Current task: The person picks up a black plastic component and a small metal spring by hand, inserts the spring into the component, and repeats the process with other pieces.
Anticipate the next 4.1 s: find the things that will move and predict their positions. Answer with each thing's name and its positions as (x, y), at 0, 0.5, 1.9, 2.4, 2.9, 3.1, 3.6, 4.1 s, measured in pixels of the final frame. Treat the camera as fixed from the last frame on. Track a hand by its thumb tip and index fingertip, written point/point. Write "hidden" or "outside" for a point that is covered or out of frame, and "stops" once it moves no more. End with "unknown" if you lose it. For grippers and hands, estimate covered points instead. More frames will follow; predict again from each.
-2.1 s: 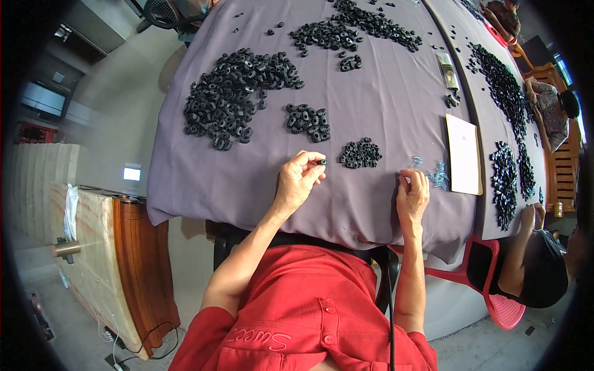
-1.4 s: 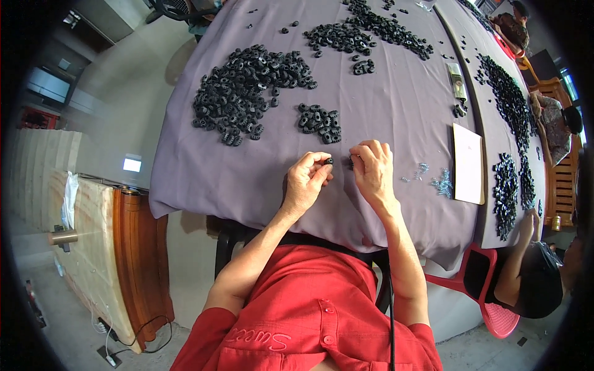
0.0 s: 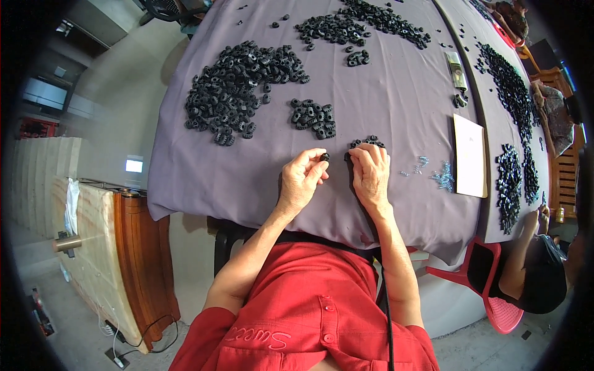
black oval plastic component: (324, 157) (325, 157) (329, 161) (340, 163) stops
left hand: (325, 164)/(324, 152) (325, 163)/(325, 152) (328, 165)/(329, 157) (337, 163)/(345, 155) stops
right hand: (356, 160)/(353, 152) (355, 159)/(353, 152) (351, 161)/(353, 153) (350, 173)/(350, 170) (355, 170)/(352, 159) (355, 170)/(354, 161) (358, 170)/(353, 161) (351, 171)/(350, 165)

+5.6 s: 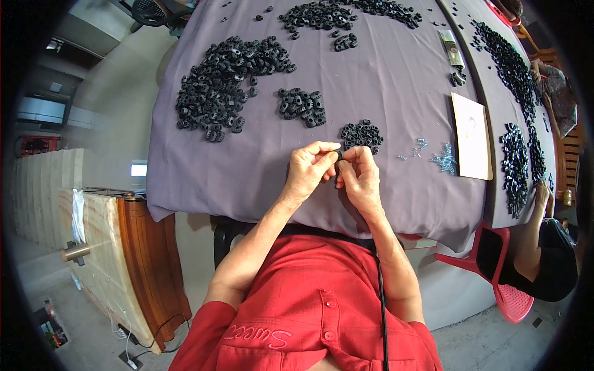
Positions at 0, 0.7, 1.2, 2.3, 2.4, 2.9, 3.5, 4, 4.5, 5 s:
black oval plastic component: (338, 157) (336, 164) (340, 165) hidden hidden hidden (250, 158) stops
black oval plastic component: hidden hidden hidden hidden hidden hidden hidden (324, 145) (332, 154) (332, 155)
small metal spring: hidden hidden hidden hidden hidden hidden hidden (365, 160) (340, 159) hidden
left hand: (335, 153)/(338, 149) (332, 157)/(337, 142) (335, 160)/(340, 145) (280, 152)/(275, 145) (266, 155)/(258, 145) (269, 144)/(259, 136) (321, 126)/(316, 117) (324, 148)/(325, 140) (331, 159)/(333, 149) (331, 158)/(333, 149)
right hand: (341, 162)/(345, 159) (325, 176)/(330, 152) (326, 174)/(332, 155) (399, 158)/(405, 158) (399, 157)/(405, 157) (398, 157)/(403, 158) (401, 158)/(406, 158) (367, 163)/(366, 158) (346, 159)/(346, 155) (342, 159)/(342, 152)

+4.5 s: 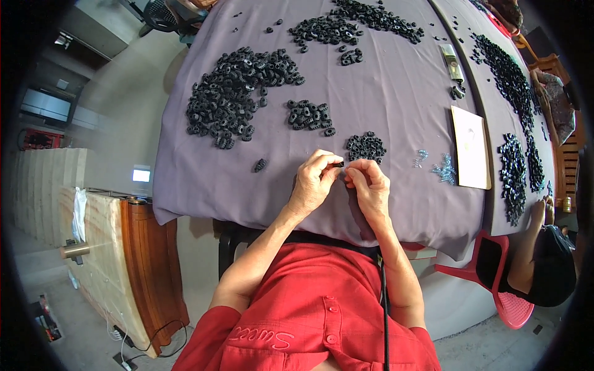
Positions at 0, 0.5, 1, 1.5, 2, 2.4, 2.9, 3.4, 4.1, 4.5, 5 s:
small black plastic insert: hidden hidden hidden hidden hidden (376, 163) (354, 167) (354, 165) (353, 168) hidden hidden
left hand: (337, 169)/(339, 160) (337, 168)/(339, 160) (334, 169)/(337, 162) (336, 168)/(337, 163) (336, 167)/(337, 163) (336, 165)/(337, 160) (347, 163)/(353, 158) (344, 160)/(347, 158) (345, 162)/(350, 160) stops
right hand: (351, 170)/(351, 166) (347, 169)/(348, 162) (342, 173)/(343, 167) (381, 181)/(383, 176) (380, 163)/(384, 156) (379, 168)/(382, 161) (357, 170)/(356, 164) (358, 166)/(357, 165) (357, 170)/(358, 170) (353, 170)/(359, 167) (352, 172)/(357, 170)

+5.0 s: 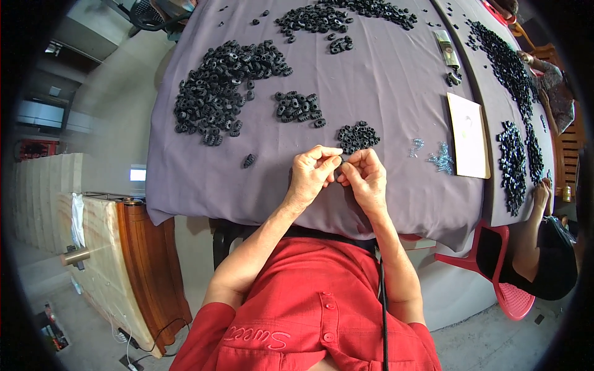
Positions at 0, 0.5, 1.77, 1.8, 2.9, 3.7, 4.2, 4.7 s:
left hand: (339, 157)/(341, 154) (334, 157)/(334, 143) (331, 152)/(331, 150) (331, 152)/(330, 150) (336, 159)/(340, 144) (337, 161)/(339, 145) (334, 161)/(337, 152) (320, 176)/(318, 169)
right hand: (344, 164)/(349, 161) (329, 176)/(333, 154) (339, 160)/(336, 172) (339, 160)/(336, 171) (330, 180)/(334, 155) (333, 178)/(336, 159) (377, 178)/(383, 172) (413, 153)/(418, 155)

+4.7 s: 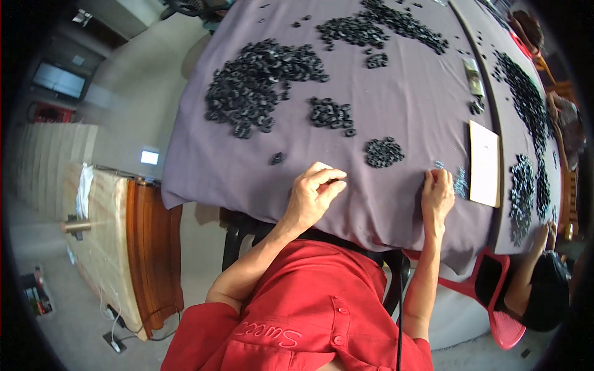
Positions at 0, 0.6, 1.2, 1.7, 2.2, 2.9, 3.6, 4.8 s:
black oval plastic component: (350, 133) (350, 133) (350, 133) (350, 131) (353, 157) (356, 172) (359, 174) (353, 165)
small metal spring: hidden hidden hidden hidden (420, 179) (362, 179) (362, 179) hidden
left hand: (342, 184)/(341, 176) (285, 162)/(285, 156) (270, 161)/(268, 153) (350, 138)/(350, 129) (351, 159)/(356, 156) (354, 169)/(356, 164) (355, 171)/(356, 165) (348, 159)/(349, 158)
right hand: (430, 172)/(434, 175) (424, 179)/(428, 180) (428, 181)/(430, 182) (423, 181)/(427, 181) (421, 182)/(422, 179) (367, 183)/(369, 180) (366, 182)/(369, 180) (393, 180)/(396, 176)

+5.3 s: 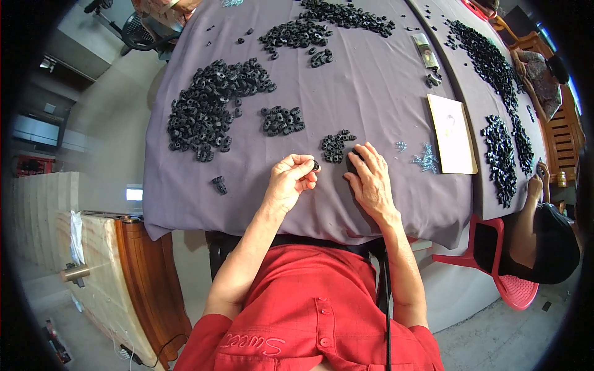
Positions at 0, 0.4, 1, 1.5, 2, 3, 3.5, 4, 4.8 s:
black oval plastic component: (316, 166) (314, 166) (315, 166) (316, 167) (316, 168) (318, 170) (319, 174) (320, 179) (323, 183)
small black plastic insert: hidden hidden hidden hidden (343, 171) (321, 174) (322, 176) hidden hidden
right hand: (348, 176)/(352, 155) (351, 175)/(350, 159) (357, 169)/(360, 163) (360, 171)/(360, 163) (348, 169)/(343, 166) (323, 174)/(326, 174) (324, 177)/(326, 178) (320, 182)/(325, 172) (310, 191)/(318, 172)

